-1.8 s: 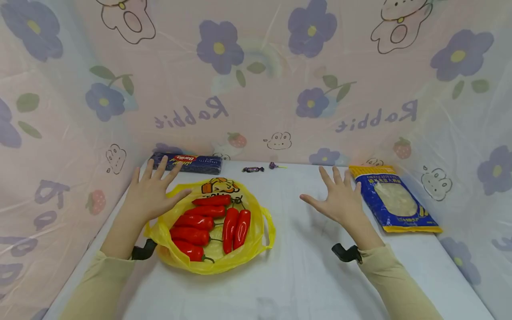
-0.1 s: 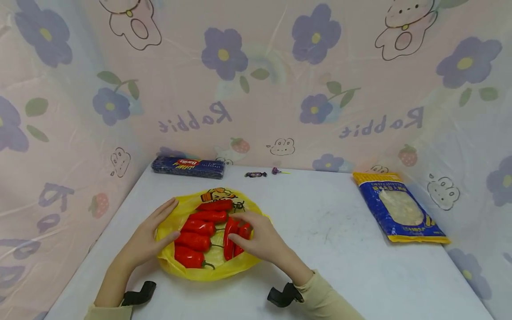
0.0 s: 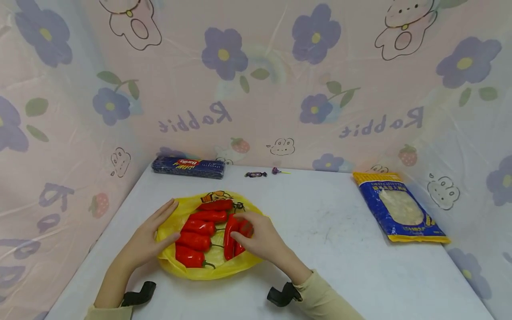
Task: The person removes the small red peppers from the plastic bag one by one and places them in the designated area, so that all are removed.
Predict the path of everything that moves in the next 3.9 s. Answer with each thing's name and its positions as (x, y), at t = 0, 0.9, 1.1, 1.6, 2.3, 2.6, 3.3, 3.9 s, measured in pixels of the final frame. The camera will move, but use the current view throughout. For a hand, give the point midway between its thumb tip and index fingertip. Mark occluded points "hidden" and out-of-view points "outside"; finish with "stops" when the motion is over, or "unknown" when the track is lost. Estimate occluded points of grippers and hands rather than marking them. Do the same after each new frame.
small red pepper: (245, 230) (243, 230) (242, 230) (242, 231) (245, 229) (245, 228) (246, 226) (273, 194)
left hand: (181, 220) (185, 228) stops
right hand: (234, 227) (242, 226) (242, 225) (239, 228) (244, 225) (245, 223) (244, 220) (275, 189)

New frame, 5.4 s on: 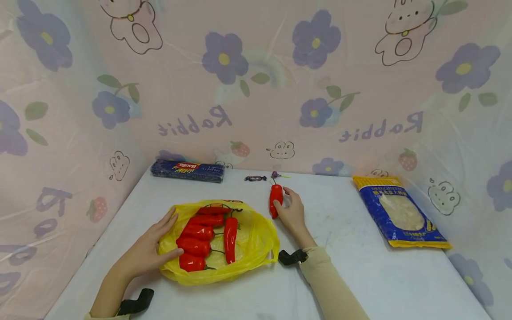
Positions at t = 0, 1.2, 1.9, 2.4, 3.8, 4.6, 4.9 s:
right hand: (281, 195) (281, 197) (282, 191) (273, 182) (228, 229) (238, 227) (235, 228)

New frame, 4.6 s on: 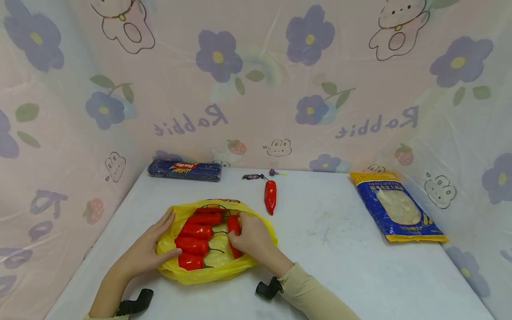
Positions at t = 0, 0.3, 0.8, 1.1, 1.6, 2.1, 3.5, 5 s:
small red pepper: (234, 234) (235, 235) (234, 236) (235, 235) (237, 233) (231, 236) (294, 196) (298, 198)
right hand: (235, 226) (233, 227) (232, 229) (233, 228) (235, 225) (229, 226) (300, 187) (307, 191)

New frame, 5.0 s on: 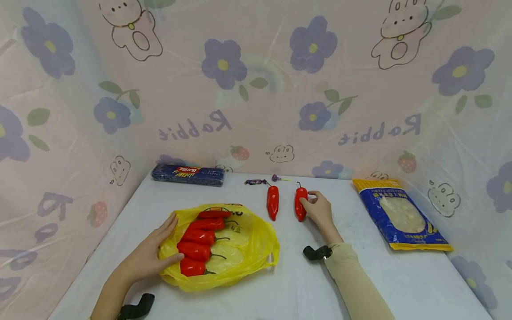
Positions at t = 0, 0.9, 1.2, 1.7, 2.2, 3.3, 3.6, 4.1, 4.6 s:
right hand: (309, 197) (310, 196) (311, 193) (295, 187) (264, 197) (200, 266) (198, 276) stops

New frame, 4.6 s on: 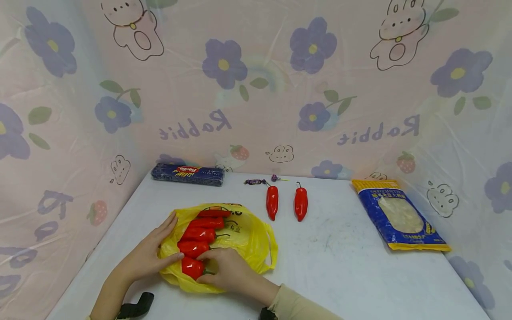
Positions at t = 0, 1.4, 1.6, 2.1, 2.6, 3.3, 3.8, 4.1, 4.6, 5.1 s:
small red pepper: (192, 268) (197, 254) (204, 247) (226, 235) (242, 224) (277, 208) (314, 208) (322, 211) (322, 205) (327, 204)
right hand: (196, 273) (207, 249) (212, 241) (230, 218) (248, 203) (286, 188) (324, 189) (329, 194) (332, 191) (337, 190)

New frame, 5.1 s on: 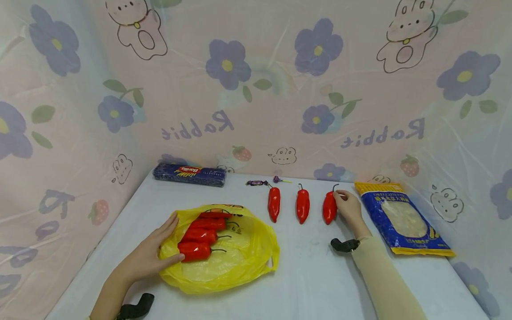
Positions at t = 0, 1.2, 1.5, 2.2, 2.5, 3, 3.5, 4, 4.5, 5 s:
right hand: (340, 193) (338, 199) (337, 200) (338, 197) (324, 194) (266, 211) (226, 225) (208, 240) (204, 253) (202, 261)

